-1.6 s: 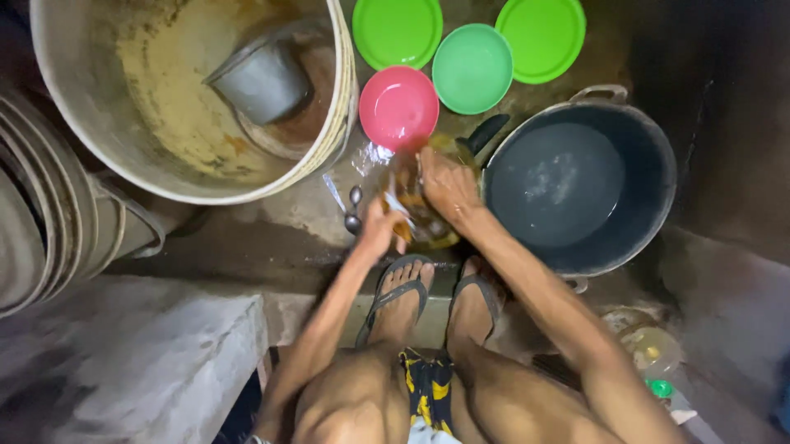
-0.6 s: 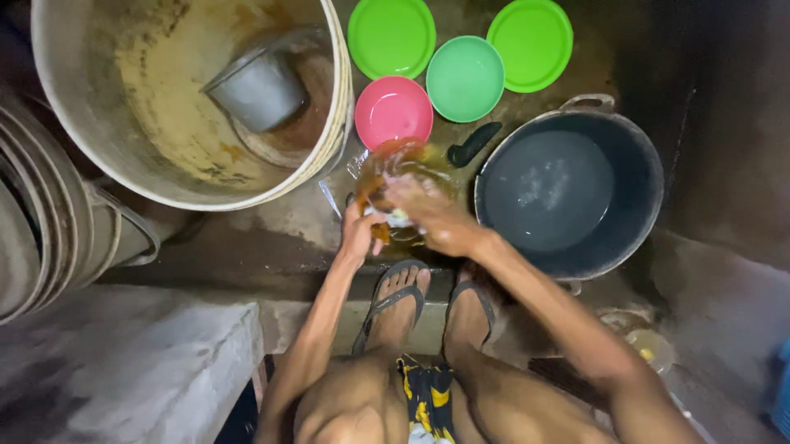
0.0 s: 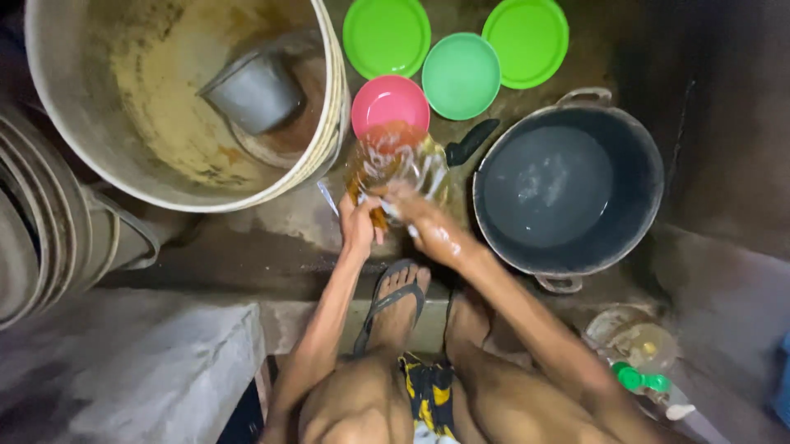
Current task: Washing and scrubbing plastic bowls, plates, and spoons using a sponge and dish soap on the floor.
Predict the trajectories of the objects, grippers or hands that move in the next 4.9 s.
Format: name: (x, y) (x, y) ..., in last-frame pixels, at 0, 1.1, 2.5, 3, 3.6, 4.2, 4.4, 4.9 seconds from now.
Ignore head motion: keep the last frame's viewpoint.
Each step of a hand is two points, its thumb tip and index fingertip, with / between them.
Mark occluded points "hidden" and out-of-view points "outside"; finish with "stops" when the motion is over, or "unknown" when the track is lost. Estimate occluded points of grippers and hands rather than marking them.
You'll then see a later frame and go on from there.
amber glass plate: (397, 176) (430, 203) (424, 204) (431, 178) (427, 171) (421, 192) (428, 187) (422, 178)
yellow sponge: (385, 203) (442, 154) (461, 181) (461, 214) (455, 208) (458, 219) (461, 191) (483, 155)
left hand: (376, 201)/(377, 187) (396, 210)/(402, 201) (407, 179)/(396, 160) (406, 176)/(392, 157) (395, 170)/(381, 153) (394, 191)/(385, 174) (397, 201)/(385, 171) (402, 195)/(403, 183)
right hand: (423, 223)/(386, 197) (435, 155)/(428, 140) (451, 182)/(445, 176) (473, 194)/(451, 178) (469, 195)/(454, 182) (491, 189)/(453, 173) (457, 180)/(456, 178) (462, 167)/(461, 136)

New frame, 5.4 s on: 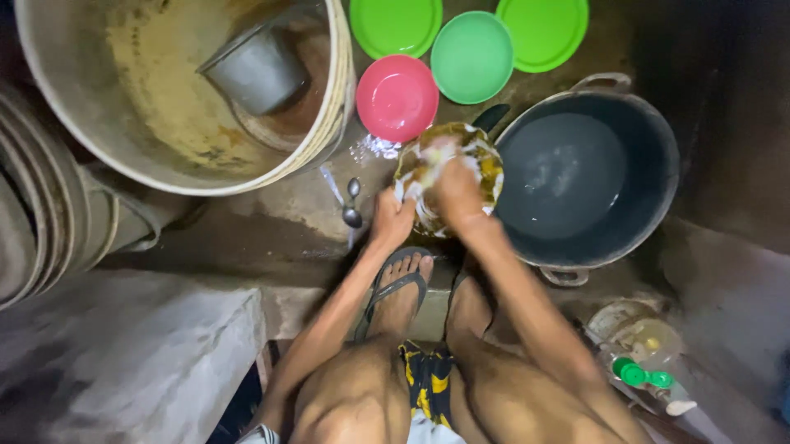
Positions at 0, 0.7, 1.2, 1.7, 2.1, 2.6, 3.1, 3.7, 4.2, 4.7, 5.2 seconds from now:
amber glass plate: (449, 179) (427, 189) (414, 181) (411, 194) (412, 187) stops
yellow sponge: (437, 155) (432, 164) (388, 190) (441, 183) (442, 182) (439, 186) (439, 189) (443, 178) (408, 140) (404, 166) (416, 151)
pink plastic bowl: (396, 97) (396, 97) (396, 97) (396, 97) (396, 97) (396, 97) (397, 96) (409, 81) (443, 102) (434, 108) (473, 86)
left hand: (410, 191)/(411, 183) (400, 210)/(409, 203) (391, 212)/(396, 205) (389, 203)/(392, 196) (392, 195)/(379, 184) (388, 132)/(380, 146) (382, 128)/(386, 129) (383, 130)/(364, 109) (405, 145)/(381, 109) (392, 126)/(376, 100) (405, 135)/(399, 91)
right hand: (436, 177)/(433, 161) (450, 200)/(420, 157) (412, 218)/(374, 192) (449, 192)/(431, 169) (443, 186)/(433, 167) (442, 190)/(433, 172) (446, 192)/(433, 174) (445, 185)/(441, 163) (413, 143)/(417, 113) (403, 182)/(395, 157) (429, 183)/(425, 136)

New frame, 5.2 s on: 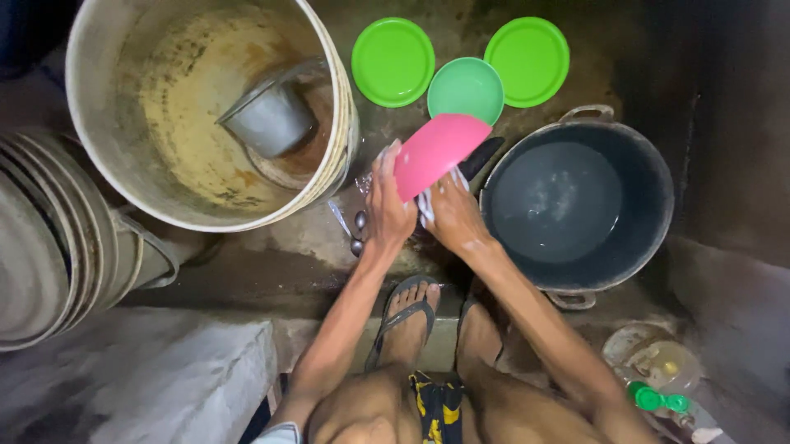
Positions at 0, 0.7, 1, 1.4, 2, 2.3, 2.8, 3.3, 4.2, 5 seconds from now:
yellow sponge: (413, 192) (427, 172) (412, 178) (436, 198) (415, 198) (408, 188) (426, 207) (479, 140) (444, 232) (423, 216)
pink plastic bowl: (438, 153) (430, 135) (440, 140) (431, 170) (431, 175) (436, 178) (431, 178) (419, 226) (422, 221) (436, 217)
left hand: (401, 179)/(392, 142) (384, 145)/(370, 109) (402, 167)/(386, 111) (385, 169)/(385, 141) (394, 186)/(386, 151) (402, 195)/(390, 168) (403, 183)/(392, 168) (417, 206)/(421, 201) (427, 243)/(424, 223) (408, 229)/(421, 201)
right hand: (428, 220)/(421, 178) (429, 183)/(411, 165) (417, 201)/(409, 175) (431, 228)/(432, 178) (428, 208)/(419, 173) (426, 185)/(422, 167) (431, 213)/(420, 203) (473, 132)/(470, 156) (441, 237)/(449, 227) (430, 197)/(423, 188)

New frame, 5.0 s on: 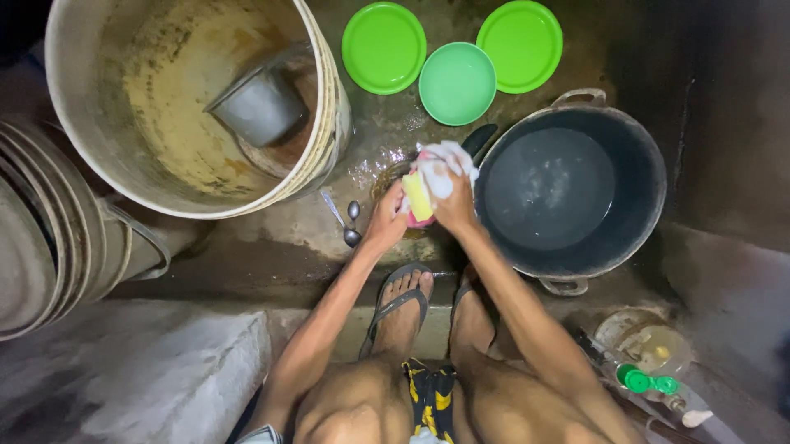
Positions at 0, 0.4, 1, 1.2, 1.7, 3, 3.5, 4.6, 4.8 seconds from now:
yellow sponge: (417, 195) (406, 189) (431, 156) (437, 150) (451, 175) (444, 216) (466, 185) (490, 172) (490, 175)
pink plastic bowl: (427, 191) (411, 202) (419, 200) (417, 202) (419, 142) (426, 164) (397, 186) (418, 189) (418, 189)
mint green plastic bowl: (457, 84) (457, 84) (457, 84) (457, 84) (457, 84) (457, 84) (457, 84) (456, 68) (452, 70)
left hand: (403, 210)/(416, 181) (395, 202)/(394, 169) (377, 169)/(394, 164) (398, 178)/(399, 164) (420, 146)/(399, 133) (433, 207)/(435, 193) (412, 228)/(419, 212) (421, 87)/(411, 79) (423, 86)/(419, 83)
right hand: (424, 176)/(417, 166) (411, 178)/(398, 164) (445, 148)/(431, 147) (433, 168)/(433, 149) (450, 180)/(443, 174) (442, 185)/(437, 187) (472, 157)/(455, 158) (504, 141)/(481, 143) (504, 144)/(482, 146)

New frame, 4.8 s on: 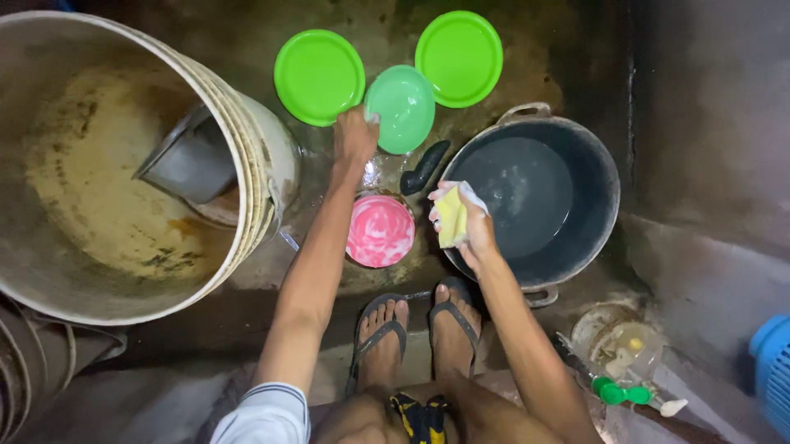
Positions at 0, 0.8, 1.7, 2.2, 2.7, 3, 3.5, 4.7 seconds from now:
yellow sponge: (452, 216) (438, 148) (408, 171) (421, 164) (404, 136) (394, 178) (388, 197) (397, 143)
mint green plastic bowl: (400, 110) (414, 123) (402, 179) (380, 141) (395, 170) (386, 174) (386, 171) (405, 176)
left hand: (375, 120)/(370, 116) (377, 144)/(364, 158) (362, 191)/(360, 140) (350, 158)/(348, 121) (359, 177)/(360, 135) (347, 182)/(331, 127) (348, 174)/(333, 130) (384, 193)/(366, 147)
right hand: (462, 184)/(440, 185) (425, 141)/(452, 127) (407, 192)/(409, 174) (415, 164)/(428, 149) (399, 162)/(404, 130) (392, 189)/(380, 170) (394, 206)/(383, 186) (404, 131)/(395, 130)

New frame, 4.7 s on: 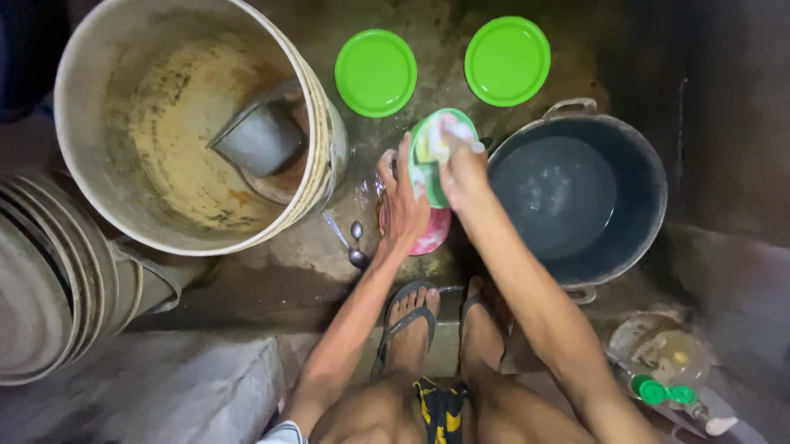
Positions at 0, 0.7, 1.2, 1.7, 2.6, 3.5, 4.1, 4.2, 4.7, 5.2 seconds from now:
yellow sponge: (433, 141) (450, 136) (443, 163) (435, 193) (434, 177) (470, 167) (486, 183) (485, 186) (482, 186) (513, 144)
mint green plastic bowl: (442, 158) (435, 187) (446, 202) (432, 187) (403, 185) (420, 128) (420, 105) stops
bright green plastic plate: (375, 73) (375, 73) (375, 73) (375, 73) (375, 73) (375, 73) (375, 73) (358, 67) (382, 22) (431, 101)
left hand: (419, 182)/(406, 137) (412, 196)/(410, 163) (419, 208)/(408, 170) (413, 199)/(420, 195) (416, 196)/(416, 187) (390, 156)/(371, 134) (368, 133)/(363, 105) (363, 128)/(366, 105) (356, 67)/(348, 47) (403, 145)/(414, 133)
right hand: (440, 129)/(431, 129) (453, 147)/(436, 141) (451, 169)/(437, 161) (420, 209)/(424, 181) (437, 203)/(449, 189) (474, 167)/(468, 150) (492, 180)/(483, 168) (490, 184)/(482, 172) (490, 182)/(478, 172) (513, 143)/(512, 126)

